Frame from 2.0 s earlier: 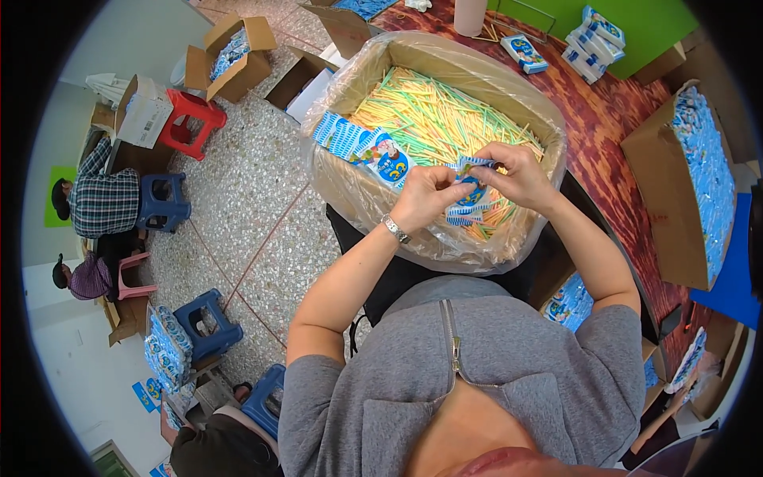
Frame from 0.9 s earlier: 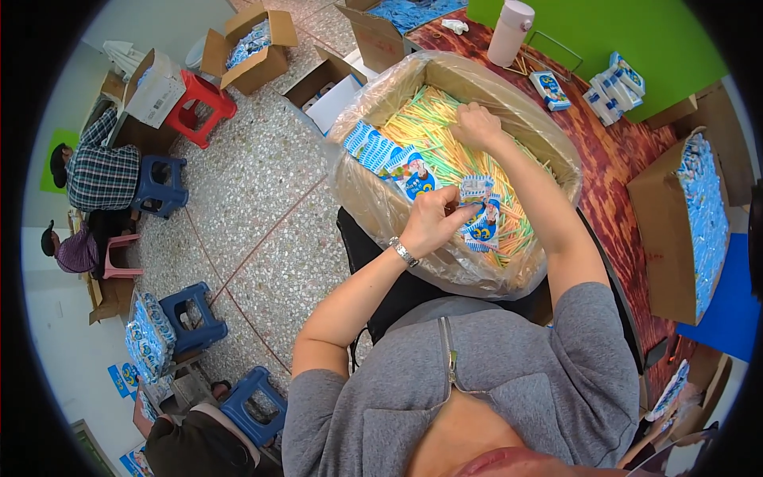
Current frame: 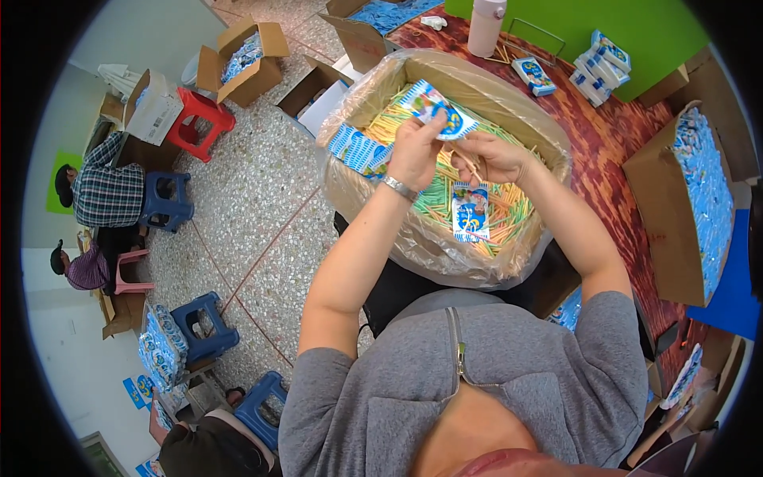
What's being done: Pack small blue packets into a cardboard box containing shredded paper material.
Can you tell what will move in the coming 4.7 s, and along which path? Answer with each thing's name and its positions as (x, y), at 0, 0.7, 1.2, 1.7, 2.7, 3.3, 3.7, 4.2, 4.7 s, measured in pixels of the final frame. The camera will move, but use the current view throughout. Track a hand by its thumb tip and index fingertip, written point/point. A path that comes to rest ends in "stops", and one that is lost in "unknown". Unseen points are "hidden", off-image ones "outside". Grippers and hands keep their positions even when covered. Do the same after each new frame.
blue and white candy packet: (436, 112) (438, 148) (429, 153) (431, 159) (400, 173) (406, 167) stops
bunch of colored candy straws: (469, 163) (471, 127) (451, 137) (443, 144) hidden hidden hidden hidden hidden
left hand: (441, 112)/(445, 113) (440, 160)/(424, 161) (436, 166)/(421, 167) (441, 173)/(428, 164) (426, 206)/(421, 198) (430, 201)/(416, 198) (452, 204)/(442, 198) (455, 201)/(447, 188) (451, 200)/(445, 195)
right hand: (459, 138)/(446, 150) (474, 144)/(469, 130) (465, 153)/(454, 129) (454, 159)/(426, 119) (412, 167)/(410, 156) (485, 196)/(490, 191) (473, 201)/(482, 195) (489, 205)/(493, 200) (483, 200)/(477, 188)

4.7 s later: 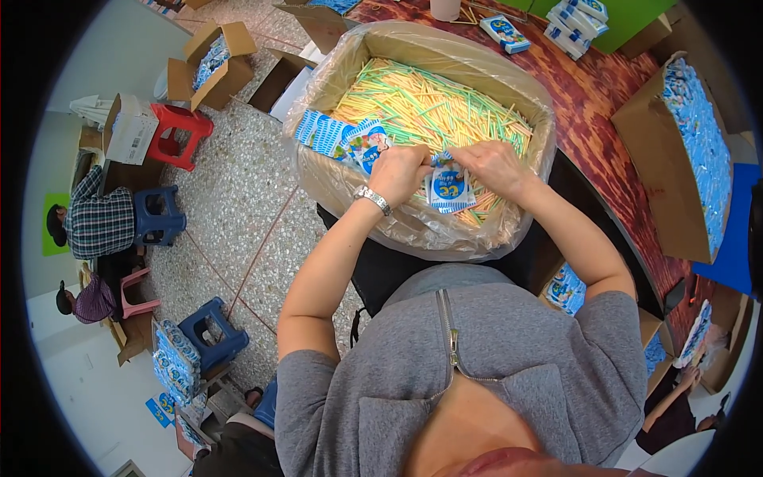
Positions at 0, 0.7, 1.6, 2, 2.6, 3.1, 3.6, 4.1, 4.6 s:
blue and white candy packet: (447, 181) (443, 113) (449, 107) (433, 105) (393, 105) (391, 97) (428, 88) (425, 111) (422, 112)
bunch of colored candy straws: hidden hidden hidden hidden hidden (453, 87) (462, 143) (445, 87) (432, 97)
left hand: (430, 170)/(423, 165) (431, 118)/(431, 126) (453, 126)/(457, 128) (441, 127)/(432, 130) (413, 124)/(394, 138) (414, 112)/(402, 121) (443, 99)/(439, 104) (430, 130)/(407, 133) (430, 133)/(405, 136)
right hand: (465, 165)/(457, 154) (443, 100)/(442, 94) (447, 98)/(445, 91) (437, 99)/(428, 88) (443, 119)/(458, 116) (453, 99)/(463, 101) (454, 130)/(450, 138) (453, 98)/(458, 81) (451, 104)/(439, 84)

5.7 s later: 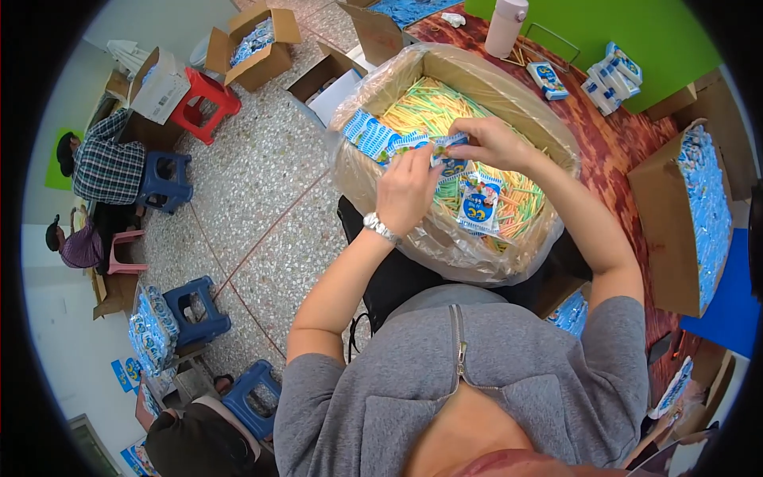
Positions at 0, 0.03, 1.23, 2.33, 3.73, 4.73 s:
blue and white candy packet: (444, 153) (440, 156) (405, 158) (405, 158) hidden hidden
blue and white candy packet: (479, 202) (479, 202) (473, 206) (454, 155) (454, 143) (427, 170)
left hand: (445, 173)/(439, 168) (444, 173)/(438, 166) (459, 191)/(447, 184) (459, 174)/(437, 180) (458, 155)/(440, 154) (454, 199)/(442, 188)
right hand: (450, 157)/(448, 143) (446, 160)/(445, 146) (488, 192)/(496, 184) (475, 146)/(484, 145) (482, 146)/(494, 130) (470, 175)/(471, 160)

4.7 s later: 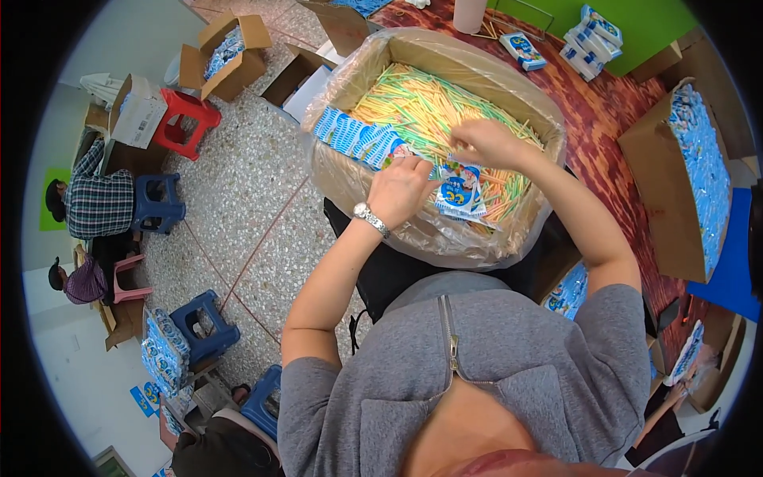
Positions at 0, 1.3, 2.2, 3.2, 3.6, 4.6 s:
blue and white candy packet: (405, 159) (387, 151) hidden hidden hidden hidden
blue and white candy packet: (458, 188) (452, 143) (422, 153) (441, 125) (445, 129) (439, 117)
left hand: (438, 185)/(423, 175) (459, 160)/(448, 163) (419, 151)/(416, 149) (429, 143)/(422, 138) (431, 143)/(423, 137) (430, 136)/(432, 123)
right hand: (453, 158)/(452, 142) (465, 137)/(463, 130) (451, 127)/(461, 120) (469, 117)/(484, 119) (477, 118)/(490, 117) (453, 107)/(443, 100)

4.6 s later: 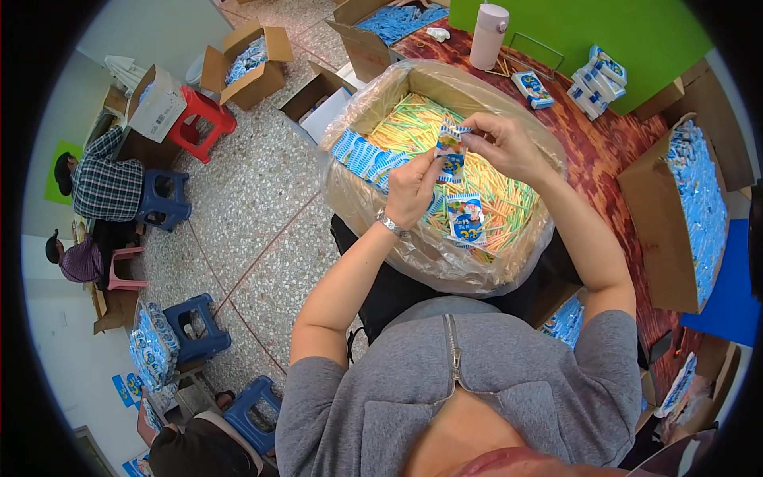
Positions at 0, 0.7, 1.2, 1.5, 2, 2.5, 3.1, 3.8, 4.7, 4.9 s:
blue and white candy packet: (451, 148) (407, 179) (427, 205) stops
blue and white candy packet: (465, 218) (465, 218) (467, 218) (472, 212) (462, 162) (421, 149) (422, 145) (464, 124) (452, 150) (451, 152)
bunch of colored candy straws: hidden hidden hidden hidden hidden hidden hidden (473, 178) (468, 133) (466, 137)
left hand: (441, 165)/(443, 153) (441, 201)/(442, 196) (438, 199)/(428, 197) (463, 204)/(448, 201) (459, 178)/(447, 183) (424, 163)/(414, 172) (424, 160)/(415, 170) (463, 126)/(468, 128) (450, 165)/(436, 166) (450, 168)/(435, 169)
right hand: (464, 140)/(455, 132) (424, 178)/(422, 170) (477, 202)/(479, 195) (486, 191)/(485, 182) (465, 156)/(459, 146) (454, 156)/(464, 149) (461, 148)/(464, 148) (465, 165)/(458, 179) (480, 140)/(487, 129) (485, 135)/(489, 129)

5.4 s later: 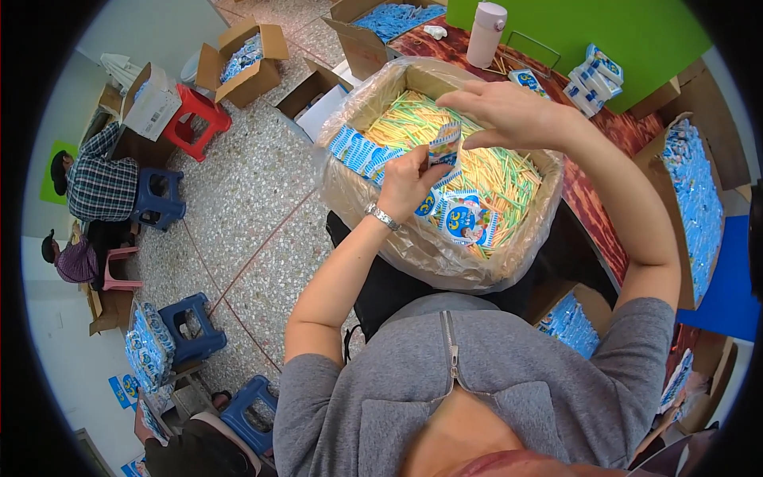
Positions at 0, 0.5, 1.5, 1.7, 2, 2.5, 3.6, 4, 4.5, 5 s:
blue and white candy packet: (445, 148) (412, 180) (422, 193) (424, 196) stops
blue and white candy packet: (466, 219) (466, 219) (477, 193) (473, 179) (453, 144) (409, 133) (463, 128) (440, 141) (439, 148) (449, 144)
bunch of colored candy straws: hidden hidden hidden hidden hidden hidden (475, 184) (491, 123) (458, 137) (458, 129)
left hand: (447, 170)/(433, 159) (437, 208)/(435, 200) (463, 194)/(452, 192) (456, 179)/(453, 190) (453, 155)/(451, 156) (419, 143)/(410, 151) (462, 126)/(465, 130) (442, 154)/(425, 157) (442, 160)/(428, 157) (455, 167)/(439, 156)
right hand: (468, 139)/(454, 111) (416, 183)/(409, 170) (479, 191)/(474, 179) (479, 164)/(483, 158) (457, 137)/(462, 126) (452, 153)/(461, 147) (462, 164)/(452, 172) (490, 137)/(482, 129) (474, 149)/(450, 119) (480, 149)/(458, 114)

